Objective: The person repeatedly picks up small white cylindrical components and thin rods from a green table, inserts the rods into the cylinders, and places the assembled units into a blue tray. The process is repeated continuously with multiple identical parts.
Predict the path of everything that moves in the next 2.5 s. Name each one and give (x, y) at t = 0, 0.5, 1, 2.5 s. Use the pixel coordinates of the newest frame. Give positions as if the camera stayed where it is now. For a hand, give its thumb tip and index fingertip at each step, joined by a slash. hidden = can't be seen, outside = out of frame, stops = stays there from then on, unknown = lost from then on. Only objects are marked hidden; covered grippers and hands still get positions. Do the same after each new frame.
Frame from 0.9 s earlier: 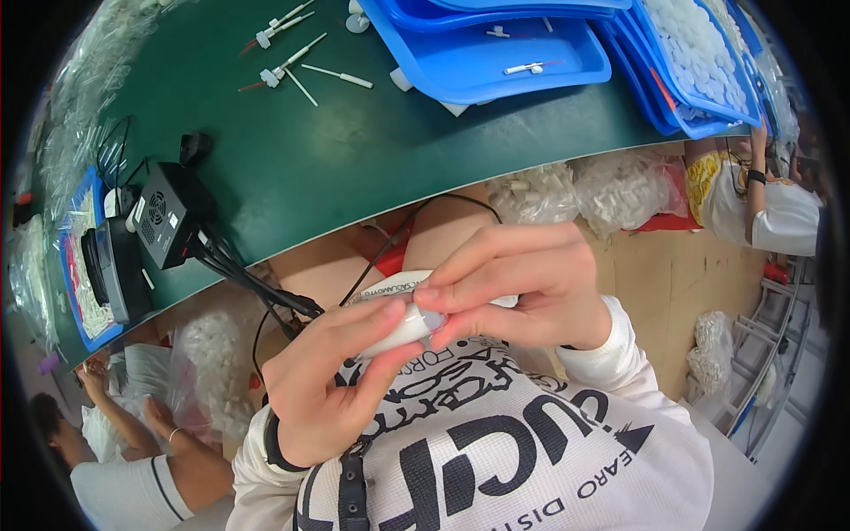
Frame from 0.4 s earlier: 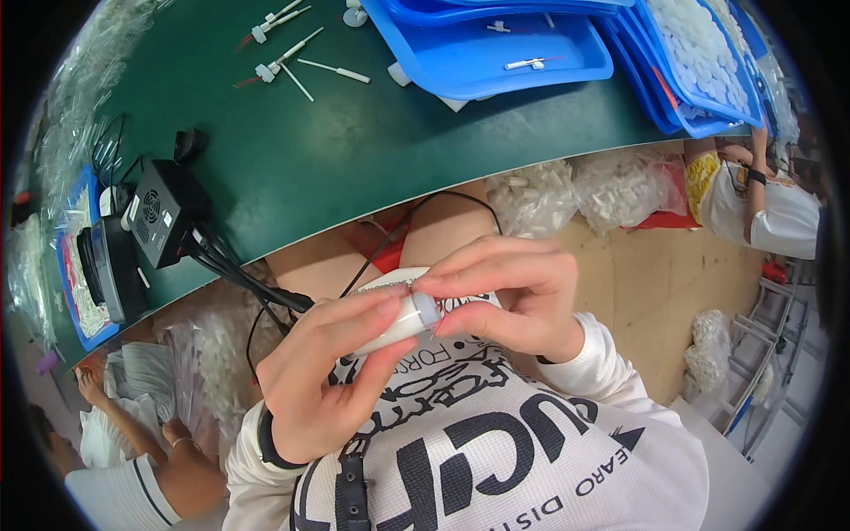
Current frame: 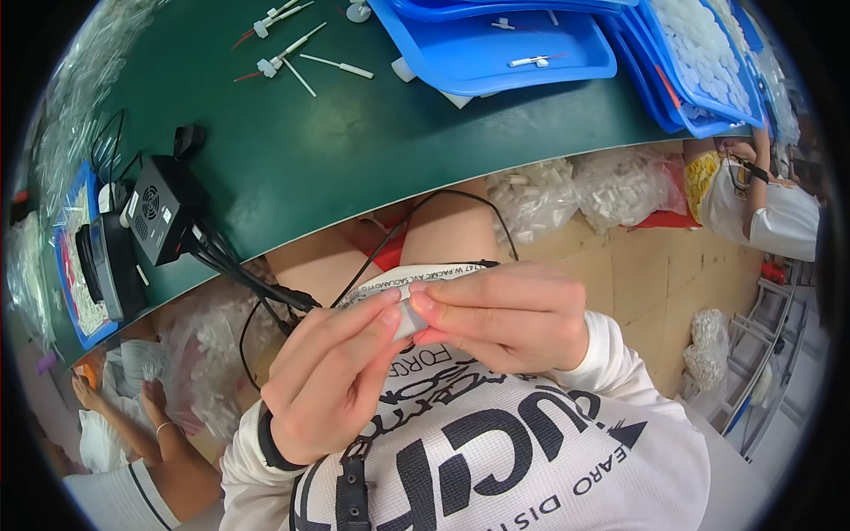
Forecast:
white cylindrical component with gray cap: (396, 321) (381, 297) (386, 303) (461, 243)
left hand: (397, 338)/(392, 307) (391, 309)/(377, 275) (380, 310)/(398, 298) (441, 271)/(422, 250)
right hand: (432, 334)/(421, 298) (441, 334)/(416, 272) (431, 313)/(417, 251) (482, 246)/(468, 217)

